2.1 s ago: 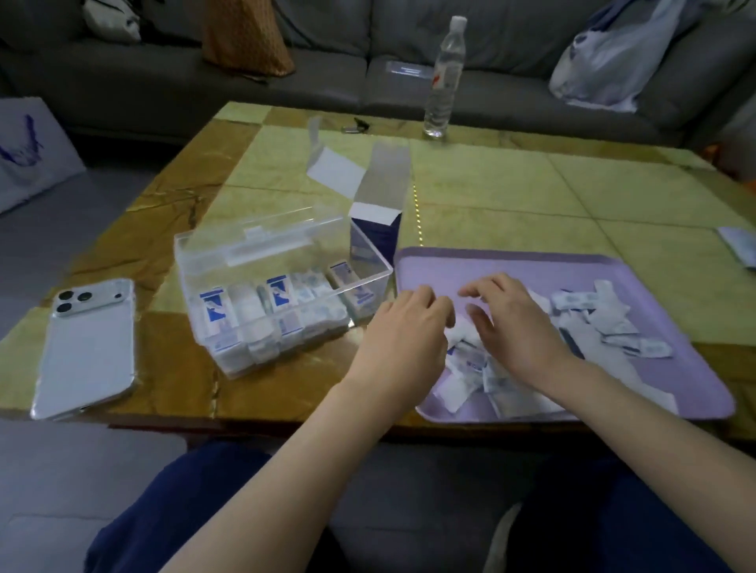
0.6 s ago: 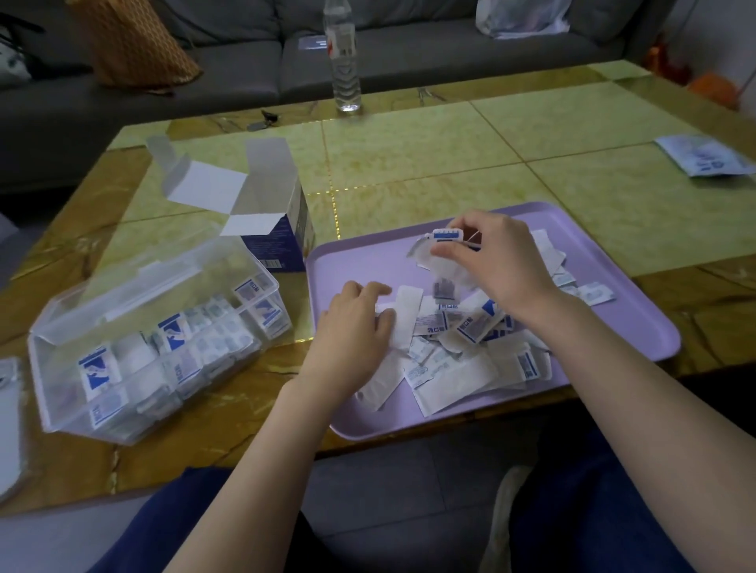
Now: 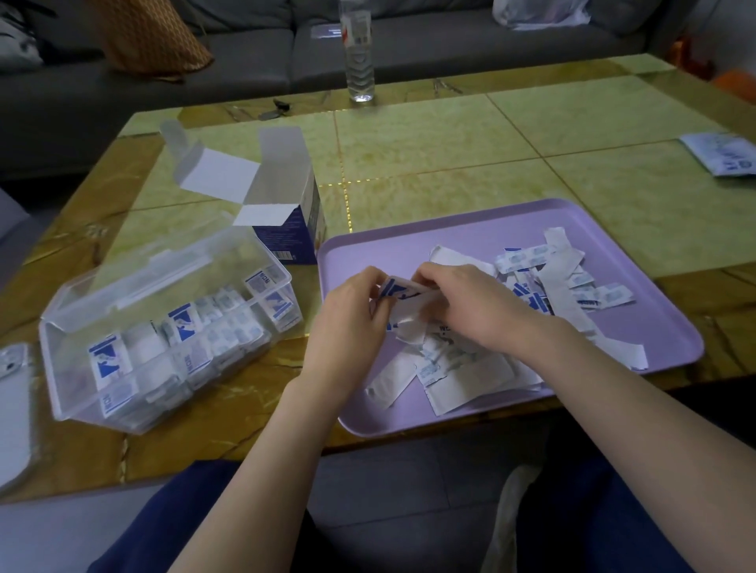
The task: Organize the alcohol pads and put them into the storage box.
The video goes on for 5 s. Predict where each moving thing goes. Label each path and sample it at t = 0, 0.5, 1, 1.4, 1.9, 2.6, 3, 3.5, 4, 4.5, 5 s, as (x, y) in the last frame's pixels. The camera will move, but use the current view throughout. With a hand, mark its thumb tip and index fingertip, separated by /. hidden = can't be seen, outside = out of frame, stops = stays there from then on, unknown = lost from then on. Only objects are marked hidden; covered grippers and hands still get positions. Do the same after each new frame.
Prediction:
stack of blue-and-white alcohol pads: (404, 295) (399, 307) (392, 289) (392, 287) (393, 291) (397, 299) (397, 301) (393, 299) (389, 299) (390, 293) (370, 305)
left hand: (392, 292)/(389, 290) (392, 309)/(386, 278) (366, 288)/(377, 289) (391, 278)/(390, 288) (378, 299)/(386, 290) (375, 302)/(380, 294) (375, 288)/(380, 289) (383, 306)/(386, 298) (376, 308)/(372, 300) (361, 301)/(367, 299) (344, 294)/(340, 298)
right hand: (428, 305)/(411, 292) (433, 309)/(400, 278) (425, 284)/(418, 289) (411, 300)/(407, 297) (404, 304)/(389, 269) (410, 290)/(406, 288) (420, 289)/(406, 291) (423, 304)/(393, 258) (401, 302)/(378, 282) (398, 289)/(389, 286) (391, 308)/(380, 302)

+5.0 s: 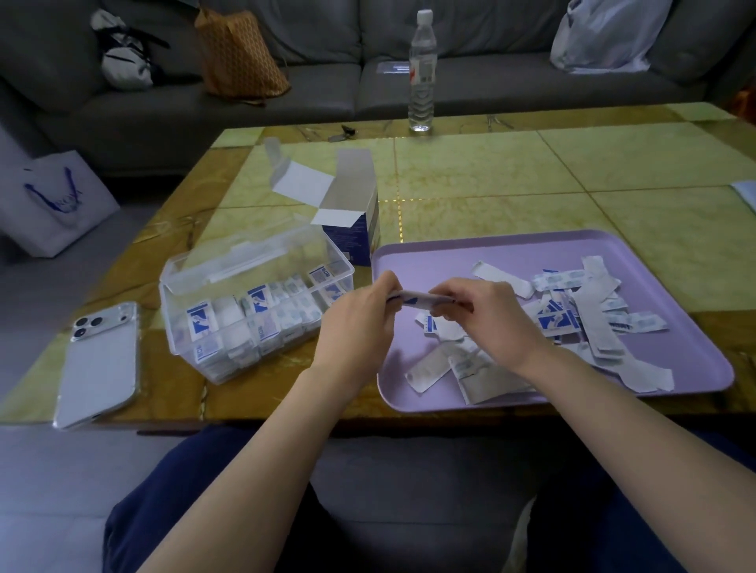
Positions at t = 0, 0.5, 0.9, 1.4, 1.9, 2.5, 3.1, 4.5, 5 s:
stack of blue-and-white alcohol pads: (417, 300) (368, 288) (299, 297) (218, 290) (227, 289) (222, 315) (222, 317) stops
left hand: (397, 288)/(393, 291) (350, 277)/(352, 283) (294, 280)/(290, 287) (218, 269)/(205, 274) (165, 311)/(159, 281) (169, 311)/(163, 282) (171, 313)/(164, 277) (469, 326)/(461, 306) (443, 323)/(447, 293)
right hand: (435, 306)/(426, 300) (391, 305)/(379, 293) (314, 296)/(310, 299) (228, 281)/(224, 295) (235, 285)/(258, 303) (230, 299)/(242, 301) (236, 304)/(240, 317) (536, 336)/(523, 299) (528, 296)/(537, 307)

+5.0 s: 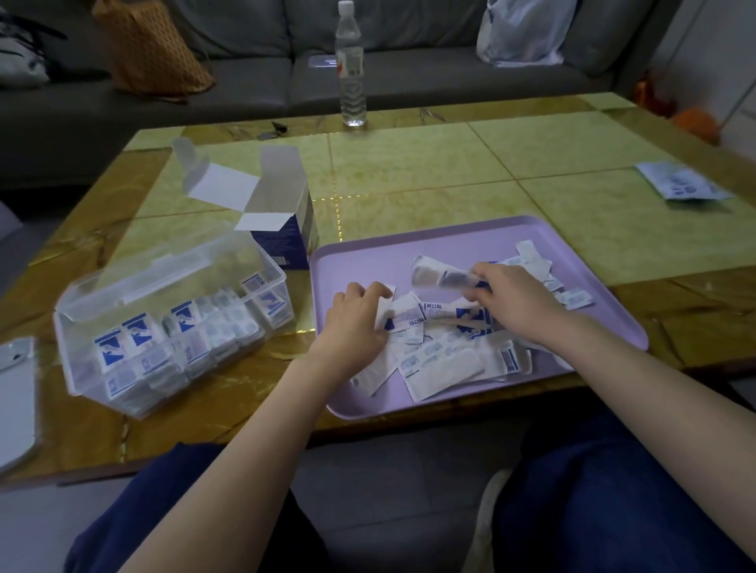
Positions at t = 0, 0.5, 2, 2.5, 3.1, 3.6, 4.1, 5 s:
stack of blue-and-white alcohol pads: (444, 276) (397, 294) (389, 311) (379, 306) (383, 312) (372, 295) (329, 291) (212, 286)
left hand: (387, 322)/(389, 290) (359, 303)/(360, 294) (385, 318)/(385, 301) (359, 312)/(364, 302) (363, 314)/(366, 303) (352, 291)/(351, 296) (299, 287)/(311, 292) (187, 279)/(201, 265)
right hand: (467, 286)/(476, 296) (423, 295)/(420, 299) (400, 323)/(377, 296) (406, 312)/(378, 285) (402, 310)/(377, 293) (387, 297)/(376, 296) (349, 297)/(348, 290) (238, 291)/(230, 289)

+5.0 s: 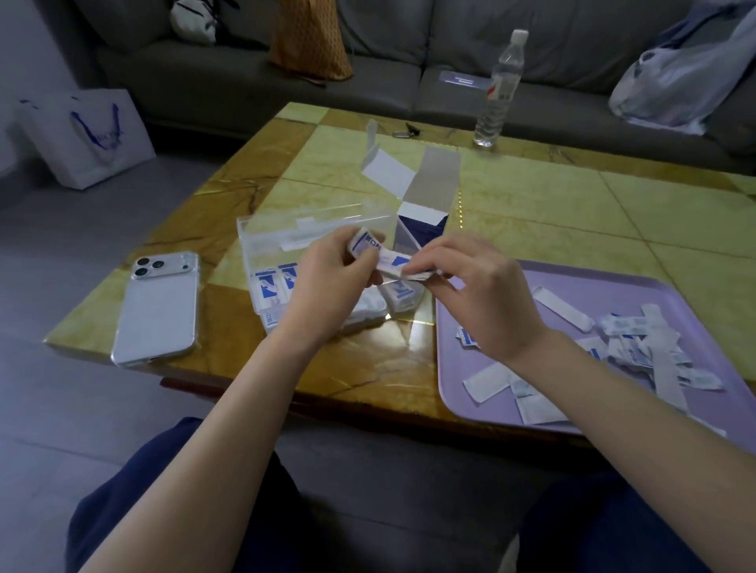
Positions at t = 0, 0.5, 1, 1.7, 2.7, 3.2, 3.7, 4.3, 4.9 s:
stack of blue-and-white alcohol pads: (390, 258) (389, 221) (390, 277) (388, 284) (388, 272) stops
stack of blue-and-white alcohol pads: hidden hidden hidden hidden hidden hidden hidden (558, 314) (576, 279)
left hand: (370, 245)/(384, 236) (366, 277)/(367, 277) (364, 275)/(369, 276) (360, 275)/(367, 276) (456, 306)/(463, 295) (521, 345)/(518, 320) (523, 343)/(520, 323) (523, 344)/(525, 318) (491, 315)/(490, 296)
right hand: (417, 269)/(408, 264) (396, 219)/(394, 219) (385, 255)/(380, 259) (387, 270)/(385, 287) (504, 274)/(501, 273) (555, 314)/(566, 315) (571, 346)/(602, 304) (578, 326)/(567, 320) (599, 291)/(593, 300)

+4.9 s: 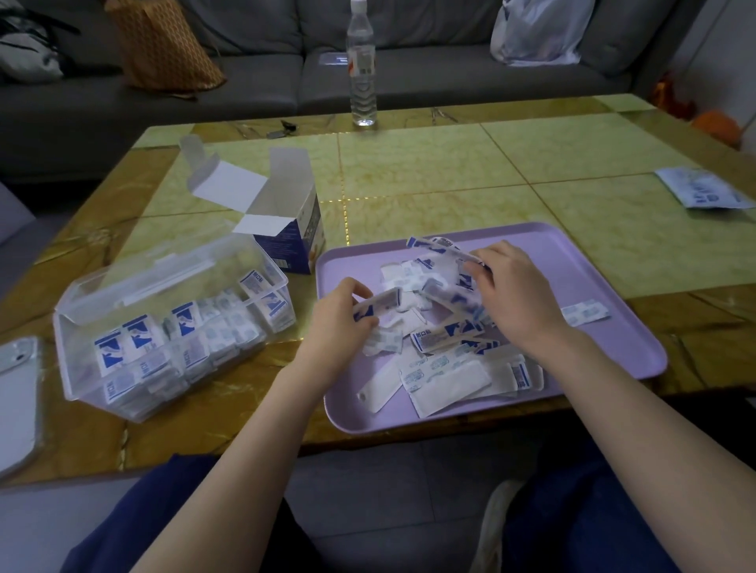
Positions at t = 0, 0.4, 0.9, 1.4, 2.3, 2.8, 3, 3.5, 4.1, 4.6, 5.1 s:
stack of blue-and-white alcohol pads: (446, 250) (429, 254) (400, 267) (395, 265) (399, 308) (390, 310) (389, 304) (393, 306) (389, 308) (388, 308) (382, 295)
left hand: (374, 311)/(369, 291) (351, 277)/(349, 271) (391, 280)/(404, 290) (395, 287)/(400, 288) (401, 310)/(392, 309) (359, 303)/(366, 301) (368, 299)/(369, 284) (374, 315)/(368, 296) (368, 320)/(373, 307) (367, 316)/(368, 308) (356, 292)/(366, 292)
right hand: (468, 257)/(470, 266) (452, 261)/(451, 265) (421, 276)/(419, 271) (404, 283)/(395, 285) (412, 305)/(398, 301) (426, 308)/(399, 295) (428, 302)/(397, 288) (414, 308)/(394, 283) (413, 314)/(384, 287) (408, 314)/(383, 293) (391, 292)/(383, 281)

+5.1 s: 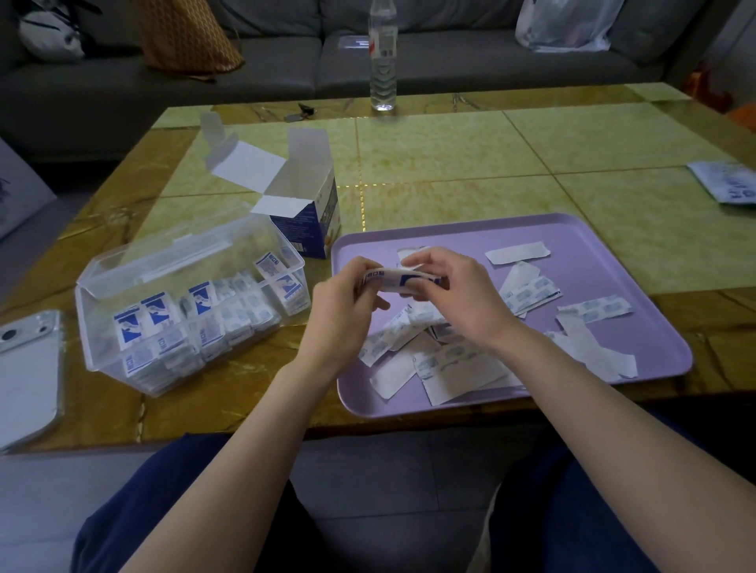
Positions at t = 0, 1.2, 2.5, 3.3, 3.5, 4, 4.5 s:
stack of blue-and-white alcohol pads: (399, 280) (257, 304) (197, 307) stops
left hand: (373, 277)/(382, 277) (236, 281)/(238, 272) (81, 313)/(73, 287) (83, 306)/(79, 272) (154, 292)/(165, 263) (402, 350)/(370, 306) (419, 344)/(401, 314)
right hand: (408, 279)/(400, 267) (260, 288)/(257, 288) (194, 293)/(214, 294) (191, 255)/(197, 257) (234, 237)/(237, 232) (404, 285)/(437, 253) (382, 291)/(405, 254)

